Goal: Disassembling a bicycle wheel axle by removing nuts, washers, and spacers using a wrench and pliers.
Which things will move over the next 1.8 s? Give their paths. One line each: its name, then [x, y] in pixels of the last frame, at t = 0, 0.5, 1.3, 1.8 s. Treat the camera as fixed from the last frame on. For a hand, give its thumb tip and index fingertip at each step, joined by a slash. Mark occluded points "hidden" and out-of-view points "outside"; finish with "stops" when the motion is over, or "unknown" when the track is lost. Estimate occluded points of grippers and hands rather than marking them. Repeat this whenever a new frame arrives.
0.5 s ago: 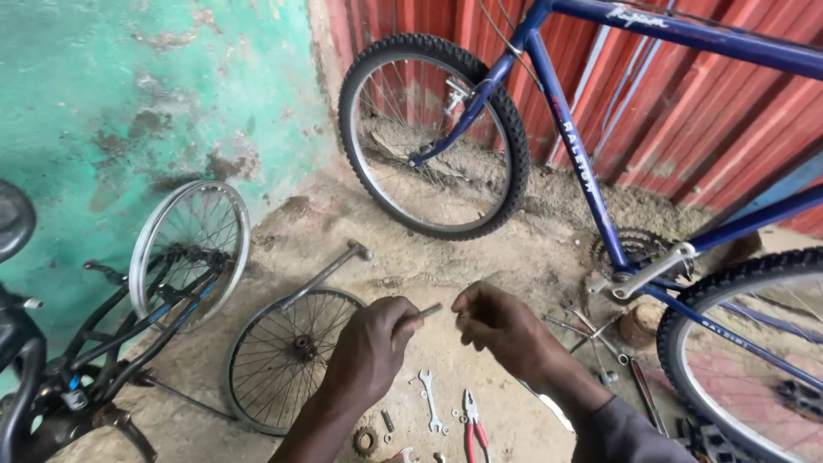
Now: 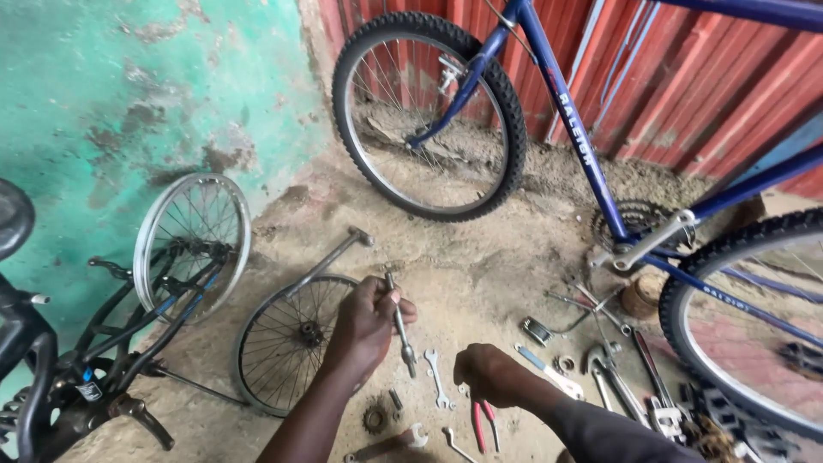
threaded metal axle rod: [400, 324] [401, 330] [459, 300] [492, 337]
left hand: [397, 295]/[400, 297] [400, 304]/[397, 304] [305, 335]/[297, 345] [322, 354]/[301, 317]
right hand: [472, 386]/[465, 384] [464, 363]/[463, 372] [475, 309]/[474, 335] [511, 349]/[521, 355]

